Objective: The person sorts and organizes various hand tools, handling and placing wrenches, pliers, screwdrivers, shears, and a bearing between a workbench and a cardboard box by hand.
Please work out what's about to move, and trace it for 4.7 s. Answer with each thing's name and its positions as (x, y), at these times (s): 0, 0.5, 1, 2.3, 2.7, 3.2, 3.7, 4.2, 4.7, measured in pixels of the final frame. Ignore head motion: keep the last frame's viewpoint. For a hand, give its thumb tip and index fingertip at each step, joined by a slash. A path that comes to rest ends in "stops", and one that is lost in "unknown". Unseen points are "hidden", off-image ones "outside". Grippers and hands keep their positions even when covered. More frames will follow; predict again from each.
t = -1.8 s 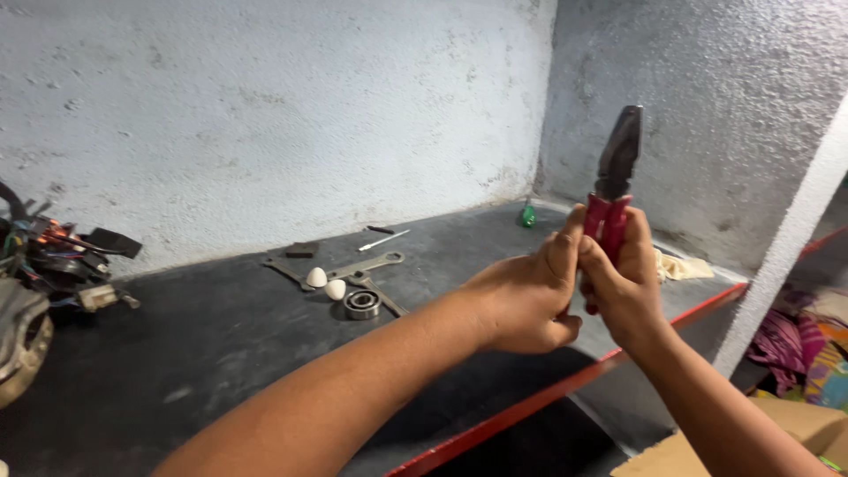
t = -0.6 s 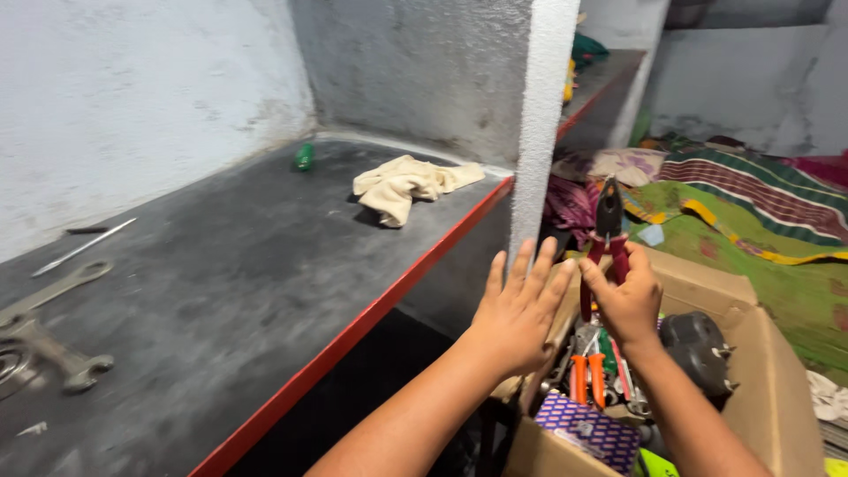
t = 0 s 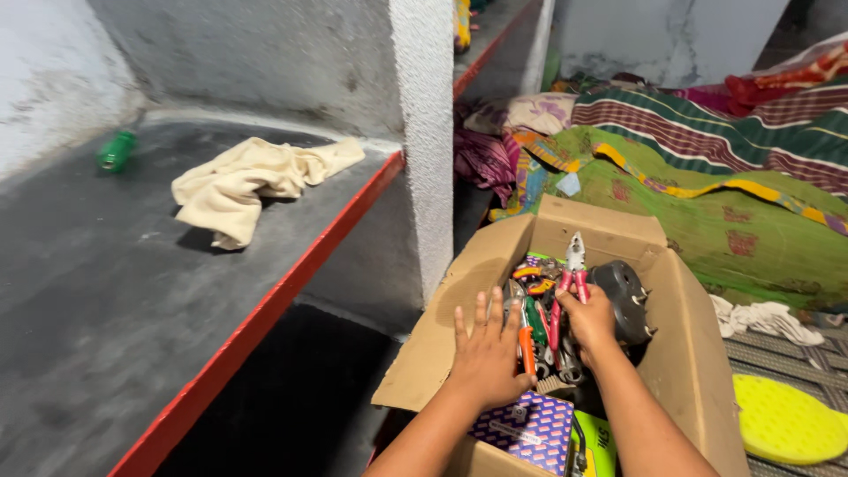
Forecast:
red-handled pliers: (574, 278) (568, 316) (567, 303) hidden hidden hidden hidden hidden hidden
green-handled screwdriver: (118, 148) (118, 148) (118, 148) hidden hidden (99, 162) (111, 207) (27, 282) outside
left hand: (534, 384)/(514, 301) (524, 389)/(521, 311) (534, 371)/(505, 288) outside outside outside outside outside outside
right hand: (557, 287)/(567, 286) (574, 300)/(568, 309) (556, 287)/(568, 273) outside outside (32, 235)/(90, 186) outside/(67, 192) outside outside

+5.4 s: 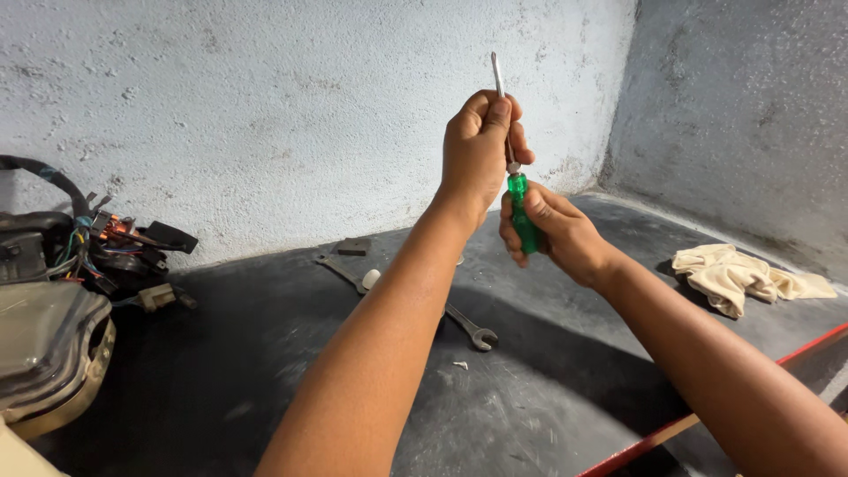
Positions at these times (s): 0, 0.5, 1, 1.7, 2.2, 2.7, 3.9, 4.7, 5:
green-handled screwdriver: (514, 172) (612, 191) (813, 245) outside outside outside outside hidden hidden
left hand: (503, 98)/(520, 119) (586, 118)/(599, 131) (774, 164)/(783, 172) outside outside outside outside (570, 211)/(632, 149) (389, 219)/(425, 148)
right hand: (532, 185)/(506, 212) (631, 200)/(597, 228) (811, 258)/(768, 269) outside outside outside outside (785, 176)/(842, 128) (552, 131)/(565, 69)

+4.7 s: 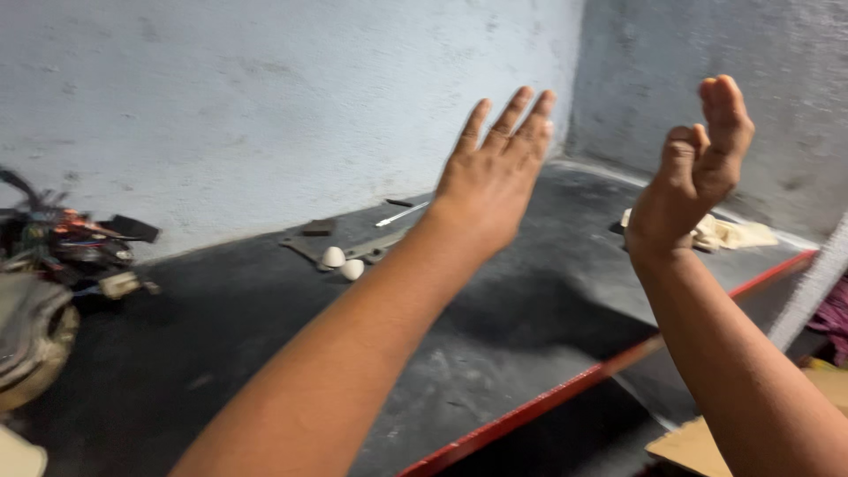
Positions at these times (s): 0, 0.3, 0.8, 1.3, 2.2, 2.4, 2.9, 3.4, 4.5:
short black bit: (399, 203) (399, 203) (399, 203) (399, 203) (401, 223) (410, 225) (390, 193) (411, 225) (399, 213)
thin silver rod: (401, 215) (401, 215) (401, 215) (401, 215) (401, 215) (401, 215) (401, 215) (403, 230) (416, 259)
left hand: (495, 180)/(547, 120) (332, 197)/(362, 129) (262, 227)/(285, 171) (254, 244)/(285, 189) (264, 249)/(294, 204) (267, 249)/(295, 207) (289, 241)/(304, 203) (279, 255)/(285, 245) (318, 243)/(322, 221)
right hand: (682, 137)/(723, 89) (475, 107)/(476, 48) (375, 217)/(371, 195) (392, 208)/(393, 197) (395, 224)/(399, 218) (408, 224)/(407, 220) (385, 197)/(391, 195) (411, 221)/(412, 219) (398, 208)/(406, 205)

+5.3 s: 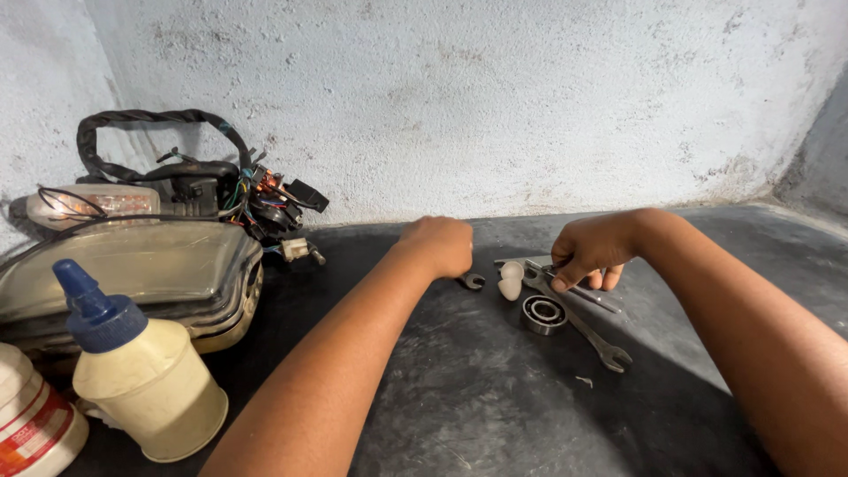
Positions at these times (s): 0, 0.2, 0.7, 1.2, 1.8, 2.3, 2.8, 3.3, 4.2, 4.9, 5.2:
short black bit: (550, 270) (549, 244) (548, 171) (529, 209) (531, 165) (617, 199) (822, 222) outside outside hidden hidden
thin silver rod: (576, 289) (565, 265) (535, 200) (523, 207) (519, 175) (595, 213) (775, 225) outside outside outside hidden
dark rectangular block: hidden hidden (473, 220) (486, 209) (501, 177) (574, 207) (765, 238) outside outside outside hidden
left hand: (460, 255)/(460, 253) (447, 238)/(456, 234) (464, 206)/(468, 205) (476, 199)/(475, 195) (486, 170)/(485, 166) (573, 200)/(562, 186) (738, 250)/(751, 221) outside outside outside outside
right hand: (553, 288)/(570, 283) (549, 261)/(562, 271) (526, 192)/(527, 189) (519, 220)/(511, 228) (520, 174)/(510, 182) (599, 213)/(580, 219) (781, 245)/(764, 239) outside outside outside outside

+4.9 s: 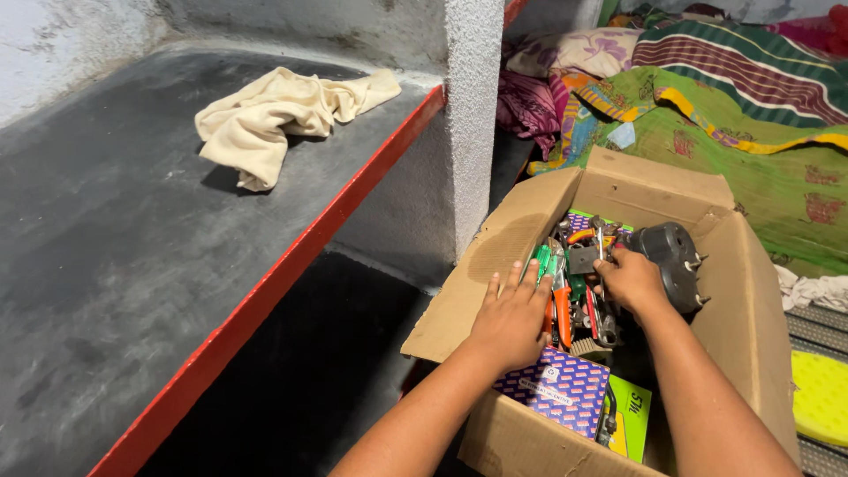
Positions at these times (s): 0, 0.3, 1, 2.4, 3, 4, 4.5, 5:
left hand: (545, 337)/(547, 274) (536, 335)/(543, 277) (520, 297)/(540, 240) unknown
right hand: (597, 262)/(602, 265) (607, 254)/(612, 242) (575, 223)/(574, 206) outside outside outside outside outside

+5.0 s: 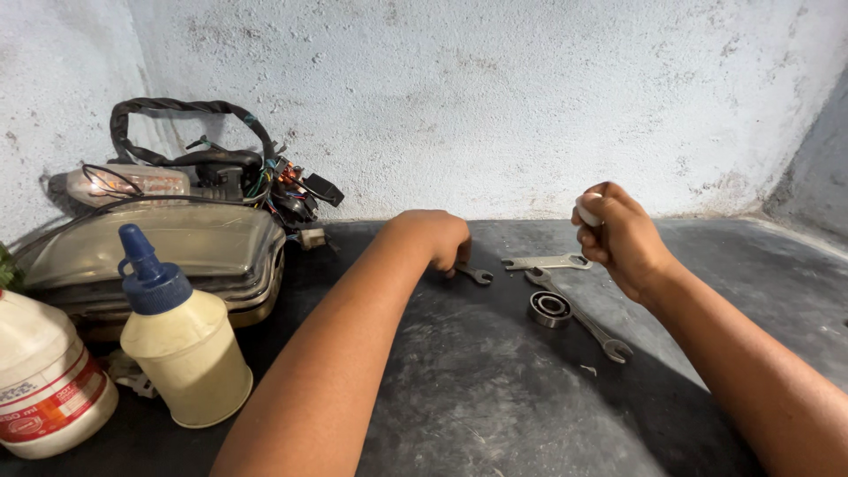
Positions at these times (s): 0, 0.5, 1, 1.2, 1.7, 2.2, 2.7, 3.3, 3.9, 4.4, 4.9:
white conical cap: (588, 208) (579, 235) hidden hidden hidden hidden hidden hidden hidden hidden hidden
steel ball bearing: (550, 309) (550, 309) (560, 305) (558, 304) (568, 218) (597, 207) (596, 209) (585, 220) (583, 219) (580, 221) (561, 214)
small open-ended wrench: (468, 272) (468, 272) (468, 272) (468, 272) (468, 272) (468, 272) (459, 275) (461, 265) (457, 258) (465, 240) (387, 131)
left hand: (444, 275)/(462, 257) (454, 271)/(462, 258) (566, 343)/(545, 297) (556, 335)/(544, 295) (568, 240)/(587, 171) (507, 247)/(520, 207) (445, 268)/(454, 255) (442, 260)/(455, 255) (440, 256)/(463, 251) (453, 249)/(472, 239) (436, 150)/(429, 137)
right hand: (589, 199)/(584, 204) (580, 225)/(564, 225) (563, 210)/(561, 230) (553, 218)/(559, 238) (592, 186)/(546, 214) (574, 204)/(575, 200) (575, 207)/(576, 204) (563, 216)/(563, 216) (561, 217)/(560, 216) (556, 219)/(555, 220) (535, 214)/(536, 215)

